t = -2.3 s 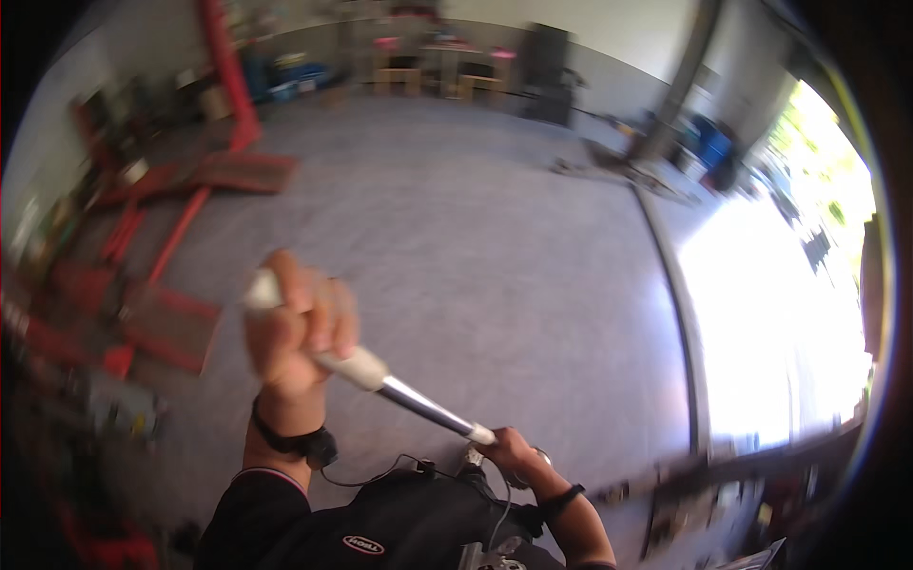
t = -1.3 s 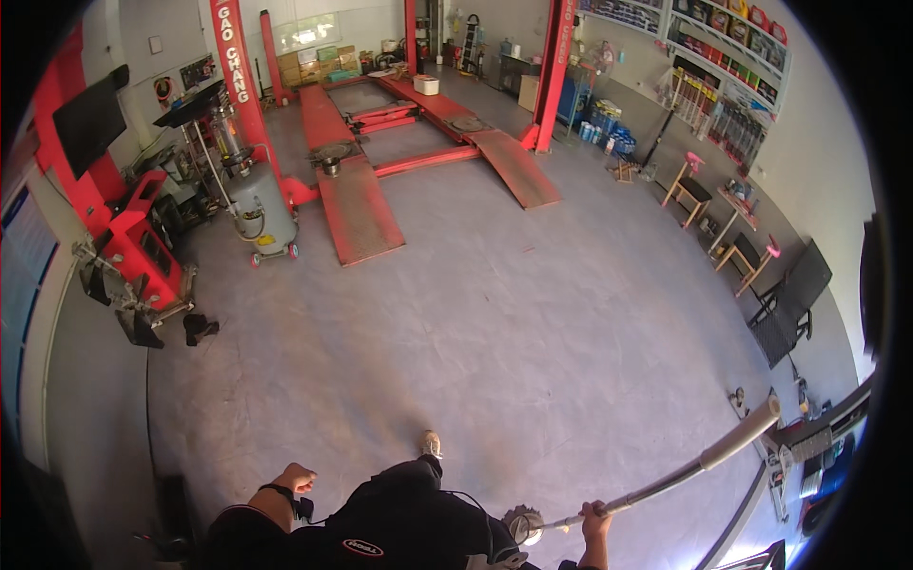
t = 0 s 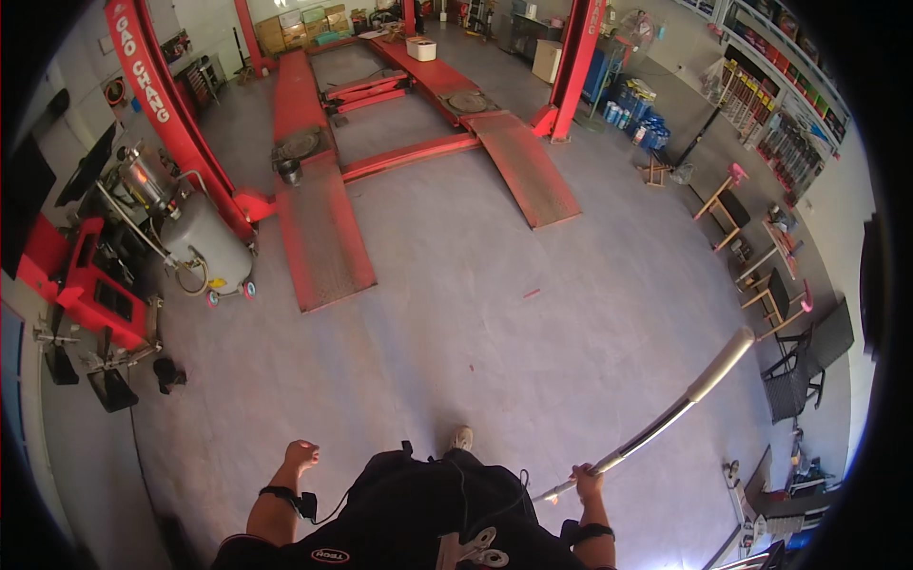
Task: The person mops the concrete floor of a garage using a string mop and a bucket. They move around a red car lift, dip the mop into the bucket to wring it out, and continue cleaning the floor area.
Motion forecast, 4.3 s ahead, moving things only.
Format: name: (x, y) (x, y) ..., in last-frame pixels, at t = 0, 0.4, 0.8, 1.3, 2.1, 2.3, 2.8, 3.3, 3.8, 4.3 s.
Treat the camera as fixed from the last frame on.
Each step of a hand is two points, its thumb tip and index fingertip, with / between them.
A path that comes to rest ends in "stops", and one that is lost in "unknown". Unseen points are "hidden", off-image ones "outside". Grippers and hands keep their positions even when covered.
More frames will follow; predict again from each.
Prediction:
string mop with metal handle: (595, 472) (617, 344) (604, 265) (555, 187) (546, 61) (542, 55) (532, 49) (519, 24) (505, 18) (498, 13)
left hand: (319, 448)/(318, 452) (358, 379)/(358, 385) (357, 276)/(356, 280) (360, 181)/(360, 184) (398, 95)/(399, 96) (412, 65)/(412, 67) (399, 60)/(399, 61) (414, 53)/(414, 53) (409, 38)/(409, 38) (416, 31)/(415, 31)
right hand: (573, 469)/(575, 475) (594, 341)/(598, 346) (587, 267)/(590, 270) (543, 187)/(545, 188) (545, 62)/(543, 62) (540, 57)/(539, 57) (526, 50)/(527, 49) (516, 25)/(516, 25) (502, 20)/(503, 19) (497, 14)/(497, 13)

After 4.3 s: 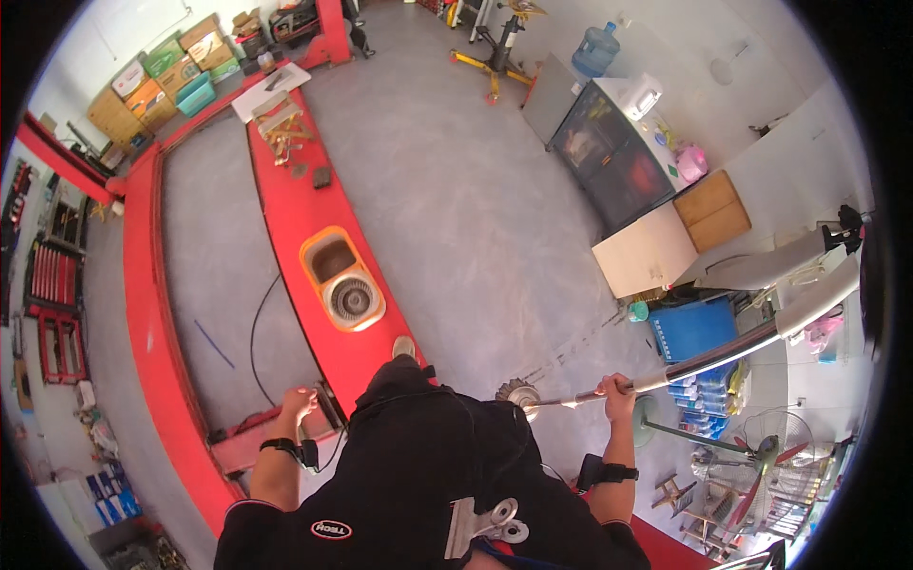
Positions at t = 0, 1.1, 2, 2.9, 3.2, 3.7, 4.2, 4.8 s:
string mop with metal handle: (611, 393) (546, 117) (381, 8) (310, 30) (309, 26) (333, 9) (388, 4) (440, 26)
translucent pump sprayer bottle: (265, 60) (265, 60) (265, 60) (265, 60) (265, 60) (265, 60) (271, 59) (292, 47)
left hand: (317, 391)/(316, 396) (369, 218)/(367, 220) outside (311, 30)/(311, 31) (307, 26)/(310, 27) (328, 12)/(332, 11) (382, 9)/(384, 9) (434, 28)/(433, 28)
right hand: (605, 380)/(606, 391) (535, 115)/(539, 120) (380, 22)/(379, 23) (316, 24)/(318, 24) (276, 31)/(275, 30) (259, 42)/(254, 42) (263, 39)/(260, 40) (272, 28)/(269, 27)

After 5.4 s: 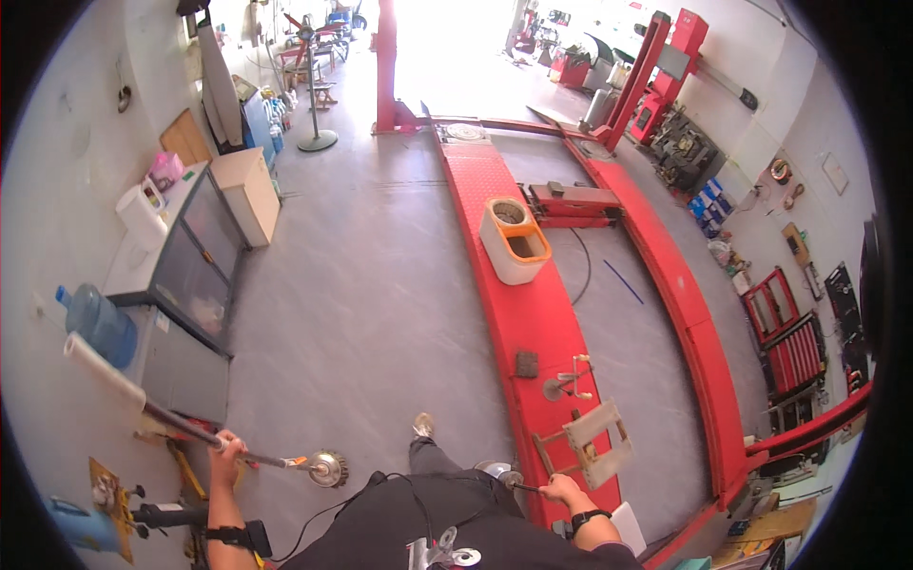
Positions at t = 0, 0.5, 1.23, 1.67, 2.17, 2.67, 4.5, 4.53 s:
string mop with metal handle: (225, 446) (220, 353) (284, 159) (319, 109) (363, 83) (403, 47) (454, 23) (455, 24)
translucent pump sprayer bottle: (504, 477) (488, 386) (460, 267) (446, 214) (474, 171) hidden (509, 101) (510, 101)
left hand: (238, 443)/(237, 447) (229, 348)/(227, 354) (293, 159)/(290, 163) (325, 109)/(323, 111) (367, 84)/(366, 85) (407, 49)/(405, 50) (457, 25)/(456, 25) (458, 25)/(457, 25)
right hand: (540, 493)/(550, 493) (518, 389)/(518, 395) (468, 277)/(465, 282) (468, 188)/(466, 194) (478, 149)/(476, 153) (486, 131)/(483, 133) (516, 84)/(514, 86) (516, 84)/(514, 86)

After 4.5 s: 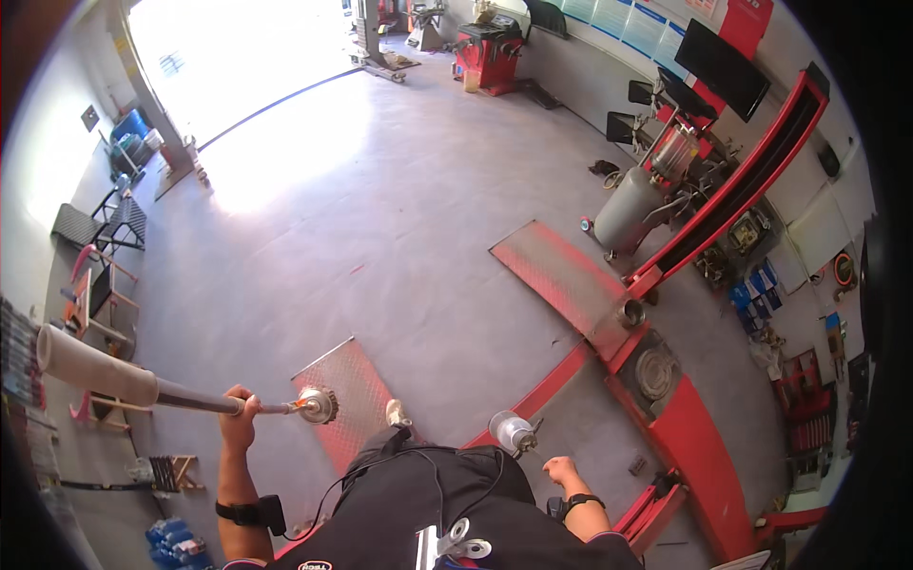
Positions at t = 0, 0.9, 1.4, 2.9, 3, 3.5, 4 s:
string mop with metal handle: (241, 408) (334, 194) (405, 114) (441, 98) (443, 99) (449, 101) (450, 103)
translucent pump sprayer bottle: (515, 433) (509, 339) (518, 204) (520, 158) (519, 161) (518, 171) (518, 151)
left hand: (255, 402)/(254, 409) (342, 192)/(340, 195) (413, 114)/(410, 116) (439, 92)/(439, 95) (442, 93)/(442, 96) stops
right hand: (548, 470)/(543, 469) (527, 347)/(525, 351) (532, 217)/(534, 222) (525, 162)/(528, 164) (524, 165)/(526, 166) (521, 171)/(523, 174) (525, 151)/(528, 154)

